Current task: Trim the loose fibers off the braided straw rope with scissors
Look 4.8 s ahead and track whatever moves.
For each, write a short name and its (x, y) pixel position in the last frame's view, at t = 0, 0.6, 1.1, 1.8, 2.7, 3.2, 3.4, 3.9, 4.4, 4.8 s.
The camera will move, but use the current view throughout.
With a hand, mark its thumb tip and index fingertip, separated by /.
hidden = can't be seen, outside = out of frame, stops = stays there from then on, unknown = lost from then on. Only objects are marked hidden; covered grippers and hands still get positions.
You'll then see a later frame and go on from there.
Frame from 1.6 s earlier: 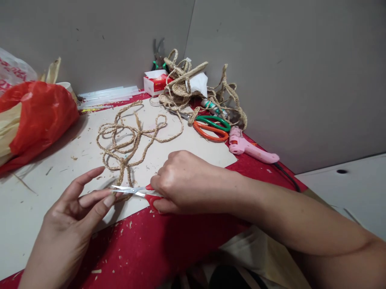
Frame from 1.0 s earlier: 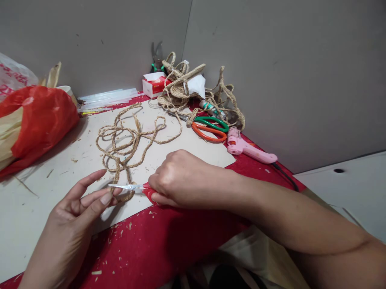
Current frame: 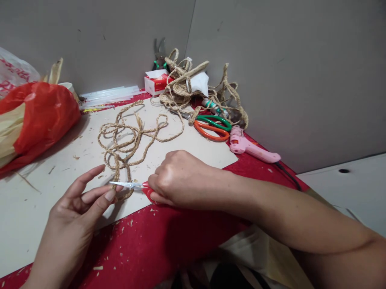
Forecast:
small red-handled scissors: (139, 186) (131, 159) (161, 119) (174, 100) (129, 185) (133, 187) (131, 184) (130, 181) (128, 176) (128, 181)
braided straw rope: (119, 155) (120, 151) (133, 161) (136, 154) (116, 148) (115, 148) (111, 145) (109, 145) (114, 145) (115, 144)
left hand: (117, 189)/(102, 169) (120, 200)/(110, 174) (116, 209)/(111, 197) (113, 209)/(108, 197) (104, 192)/(98, 189) (108, 195)/(104, 189) (106, 193)/(102, 187) (104, 190)/(100, 186) (99, 187)/(105, 190) (104, 191)/(104, 183)
right hand: (153, 189)/(165, 190) (124, 185)/(123, 193) (140, 145)/(136, 153) (158, 120)/(146, 126) (143, 195)/(153, 185) (146, 195)/(159, 189) (147, 190)/(159, 188) (145, 188)/(156, 186) (143, 187)/(154, 181) (143, 193)/(153, 180)

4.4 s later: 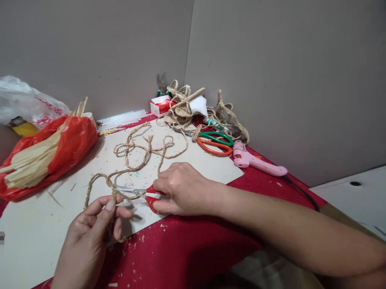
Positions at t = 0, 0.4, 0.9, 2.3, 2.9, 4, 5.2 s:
small red-handled scissors: (141, 192) (141, 196) (143, 197) (145, 177) (141, 178) (139, 178) (137, 181)
braided straw rope: (128, 165) (130, 164) (130, 165) (130, 171) (143, 170) (139, 149) (142, 151)
left hand: (117, 202)/(121, 204) (121, 204)/(120, 198) (122, 205)/(124, 198) (128, 220)/(127, 190) (144, 215)/(140, 199) (123, 181)/(121, 177) (124, 187)/(119, 178)
right hand: (153, 202)/(163, 196) (154, 207)/(163, 196) (156, 205)/(166, 200) (144, 197)/(160, 198) (144, 197)/(151, 199) (148, 191)/(155, 178) (146, 194)/(154, 182)

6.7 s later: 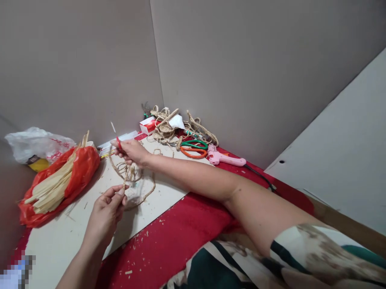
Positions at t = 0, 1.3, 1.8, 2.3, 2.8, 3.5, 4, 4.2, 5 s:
small red-handled scissors: (118, 140) (142, 199) (145, 203) (141, 197) (143, 200) (142, 198) (141, 196) (142, 194) (141, 199)
braided straw rope: (125, 171) (137, 176) (139, 174) (133, 174) stops
left hand: (126, 189)/(126, 189) (129, 203)/(128, 204) (126, 203)/(127, 206) (120, 201)/(121, 199) (125, 203)/(124, 202) (125, 203)/(123, 201) (123, 198)/(124, 195) (124, 201)/(127, 197) (129, 201)/(125, 200)
right hand: (110, 138)/(121, 153) (152, 204)/(158, 196) (155, 205)/(161, 201) (148, 201)/(156, 196) (151, 203)/(158, 199) (150, 201)/(157, 199) (148, 200)/(154, 195) (147, 198)/(155, 195) (151, 202)/(158, 196)

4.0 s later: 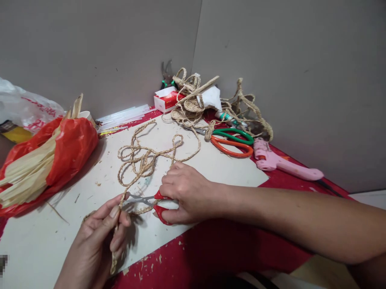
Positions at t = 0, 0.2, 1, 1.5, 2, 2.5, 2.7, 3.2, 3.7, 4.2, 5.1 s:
small red-handled scissors: (150, 201) (151, 197) (151, 205) (157, 173) (159, 158) (152, 203) (153, 205) (152, 202) (154, 202) (152, 201) (152, 210)
left hand: (124, 210)/(126, 199) (125, 213)/(130, 202) (134, 214)/(126, 203) (137, 218)/(133, 207) (140, 222)/(139, 216) (127, 216)/(129, 205) (132, 217)/(131, 205) (132, 218)/(132, 207) (131, 217)/(129, 206) (134, 219)/(127, 205) (127, 217)/(129, 204)
right hand: (162, 210)/(169, 200) (160, 206)/(170, 201) (165, 213)/(176, 204) (151, 188)/(160, 199) (155, 172)/(156, 183) (166, 214)/(173, 204) (166, 215)/(174, 204) (166, 210)/(174, 201) (164, 209)/(175, 203) (165, 209)/(173, 199) (164, 218)/(174, 207)

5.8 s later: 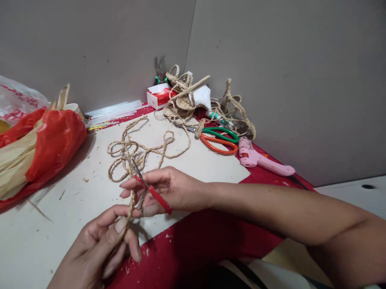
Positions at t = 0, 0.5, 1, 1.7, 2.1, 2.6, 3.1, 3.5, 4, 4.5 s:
small red-handled scissors: (144, 183) (154, 161) (155, 155) (139, 198) (139, 199) (138, 200) (137, 202) (139, 202) (139, 194) (137, 203)
braided straw rope: (132, 170) (137, 170) (139, 169) (129, 165) (124, 161) stops
right hand: (143, 217)/(121, 192) (148, 191)/(131, 160) (144, 182)/(143, 166) (151, 204)/(160, 190) (149, 208)/(161, 195) (148, 210)/(160, 196) (151, 212)/(160, 199) (151, 212)/(160, 197) (149, 206)/(160, 197) (150, 214)/(160, 200)

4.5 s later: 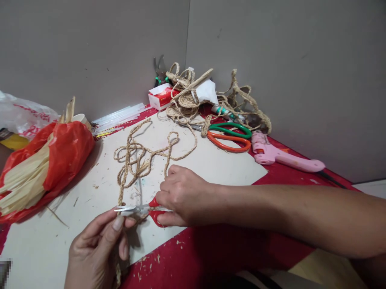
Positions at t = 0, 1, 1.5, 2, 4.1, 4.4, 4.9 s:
small red-handled scissors: (144, 209) (145, 207) (146, 194) (147, 201) (158, 151) (146, 209) (147, 204)
braided straw rope: (128, 164) (125, 167) (128, 167) (128, 168) (138, 168) (123, 171) (127, 171)
left hand: (125, 218)/(119, 212) (120, 218)/(114, 209) (125, 220)/(119, 203) (126, 218)/(118, 204) unknown
right hand: (158, 220)/(167, 204) (156, 215)/(166, 203) (155, 206)/(166, 198) (157, 208)/(167, 198) (147, 162)/(158, 170) (160, 216)/(172, 210) (160, 211)/(170, 204)

